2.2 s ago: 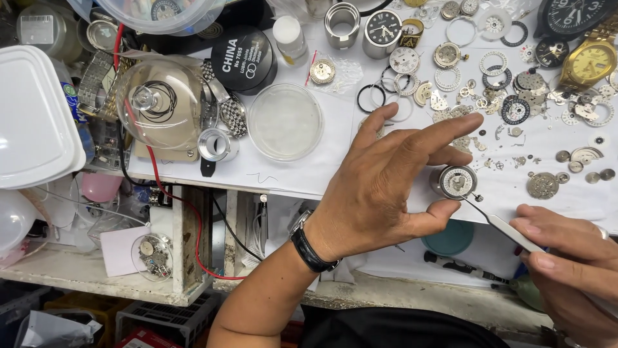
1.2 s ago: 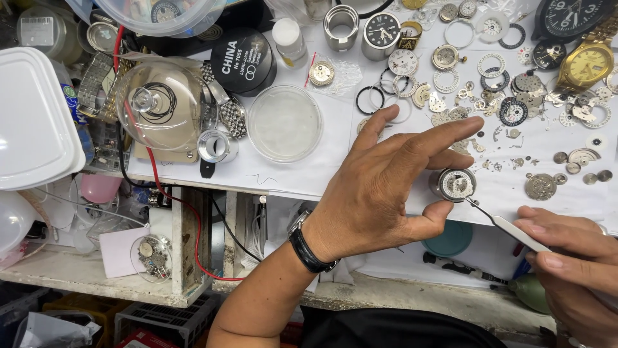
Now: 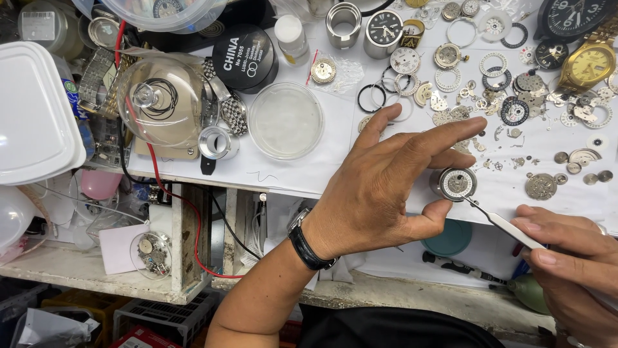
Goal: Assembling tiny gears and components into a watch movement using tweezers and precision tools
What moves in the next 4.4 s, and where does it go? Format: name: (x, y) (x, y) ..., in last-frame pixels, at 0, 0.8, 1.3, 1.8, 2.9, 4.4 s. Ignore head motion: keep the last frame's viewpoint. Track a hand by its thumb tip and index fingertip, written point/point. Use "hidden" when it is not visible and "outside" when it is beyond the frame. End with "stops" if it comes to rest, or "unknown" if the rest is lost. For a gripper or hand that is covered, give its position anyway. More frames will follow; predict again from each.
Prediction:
steel tweezers: (538, 247) (544, 232) (543, 233) (542, 232) (543, 232) (554, 236)
left hand: (443, 201)/(469, 128) (458, 206)/(461, 120) (453, 200)/(462, 122) (453, 199)/(463, 123) (454, 200)/(463, 124) (465, 205)/(474, 124)
right hand: (535, 254)/(539, 258) (539, 241)/(542, 227) (536, 240)/(540, 228) (537, 242)/(539, 228) (533, 237)/(535, 230) (551, 242)/(552, 231)

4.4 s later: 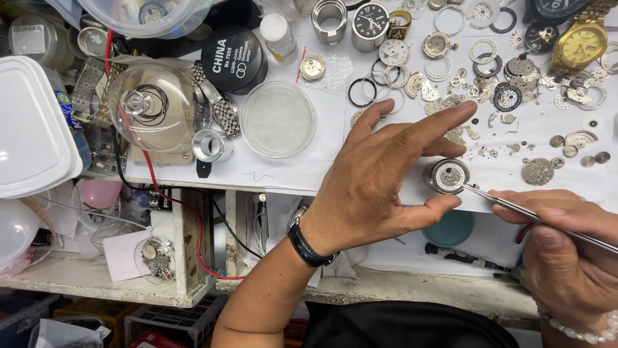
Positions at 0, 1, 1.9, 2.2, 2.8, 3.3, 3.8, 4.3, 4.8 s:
right hand: (547, 230)/(548, 218) (542, 228)/(539, 219) (540, 228)/(538, 221) (540, 228)/(539, 220) (540, 230)/(537, 220) (536, 230)/(535, 221) (536, 230)/(535, 222) (531, 228)/(532, 217) (529, 227)/(528, 218)

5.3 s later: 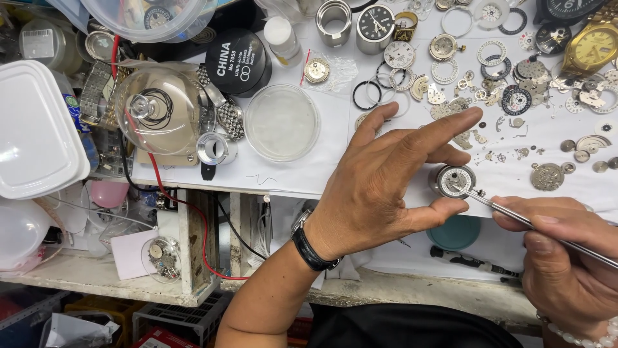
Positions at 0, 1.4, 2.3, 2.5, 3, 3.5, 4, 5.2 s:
right hand: (538, 234)/(538, 224) (548, 237)/(545, 230) (546, 237)/(544, 230) (548, 237)/(548, 230) (546, 238)/(545, 230) (550, 238)/(550, 229) (549, 238)/(547, 231) (535, 233)/(538, 226)

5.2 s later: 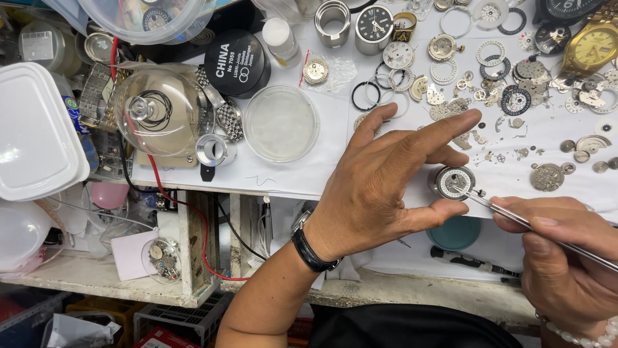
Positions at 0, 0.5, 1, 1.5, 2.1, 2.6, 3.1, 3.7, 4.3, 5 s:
steel tweezers: (546, 232) (546, 234) (546, 233) (546, 234) (552, 229) (555, 232) (550, 234) (549, 235) (549, 234) (597, 236)
left hand: (469, 205)/(462, 122) (471, 207)/(464, 121) (470, 205)/(462, 120) (469, 205)/(463, 121) (469, 206)/(461, 121) (468, 204)/(461, 122) (468, 205)/(461, 123) (468, 204)/(460, 121) (468, 204)/(463, 122) (477, 209)/(479, 119)
right hand: (534, 234)/(538, 227) (536, 233)/(535, 227) (541, 237)/(543, 227) (537, 233)/(539, 226) (547, 232)/(549, 225) (548, 237)/(553, 228) (548, 237)/(550, 229) (547, 237)/(548, 230) (547, 236)/(547, 227) (583, 228)/(606, 205)

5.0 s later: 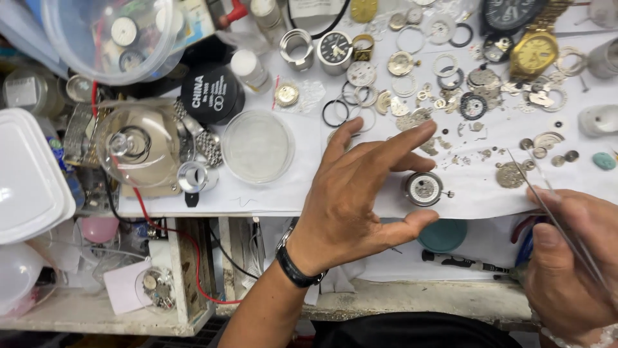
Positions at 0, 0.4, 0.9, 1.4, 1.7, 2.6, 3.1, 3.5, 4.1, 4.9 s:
steel tweezers: (559, 226) (536, 248) (536, 244) (544, 245) (524, 243) (519, 243) (519, 244) (535, 245) (549, 235) (551, 233)
watch movement in round metal holder: (424, 189) (441, 178) (440, 176) (434, 181) (422, 185) (418, 186) (418, 186) (421, 186) (434, 180) (434, 183)
left hand: (439, 211)/(422, 130) (453, 206)/(429, 123) (448, 199)/(428, 125) (446, 202)/(426, 126) (443, 205)/(416, 129) (438, 207)/(414, 131) (438, 206)/(414, 131) (438, 206)/(414, 131) (447, 201)/(426, 126) (445, 203)/(428, 126)
right hand: (545, 220)/(563, 197) (503, 221)/(519, 215) (504, 219)/(518, 217) (524, 227)/(533, 224) (510, 235)/(519, 234) (505, 231)/(513, 234) (504, 230)/(510, 234) (522, 235)/(535, 232) (518, 209)/(528, 204) (518, 200)/(528, 194)

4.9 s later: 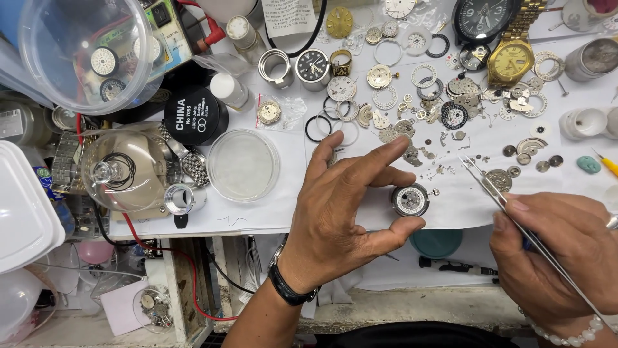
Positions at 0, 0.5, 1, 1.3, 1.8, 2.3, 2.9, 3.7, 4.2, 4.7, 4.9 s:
steel tweezers: (536, 242) (514, 210) (522, 219) (513, 261) (506, 264) (506, 264) (523, 261) (531, 246) stops
watch movement in round metal holder: (410, 200) (406, 199) (403, 203) (397, 204) (395, 204) (395, 204) (396, 203) (409, 198) stops
left hand: (424, 219)/(399, 145) (420, 217)/(395, 146) (420, 221)/(393, 148) (416, 220)/(383, 148) (413, 217)/(383, 150) (413, 218)/(384, 151) (412, 216)/(384, 150) (423, 215)/(396, 142) (422, 215)/(396, 144) stops
right hand: (502, 209)/(511, 202) (486, 178)/(492, 175) (493, 187)/(499, 185) (487, 238)/(499, 243) (470, 242)/(482, 244) (473, 243)/(486, 243) (492, 231)/(507, 239) (500, 219)/(508, 214) (496, 218)/(504, 211) (496, 215)/(502, 211) (502, 216)/(505, 215)

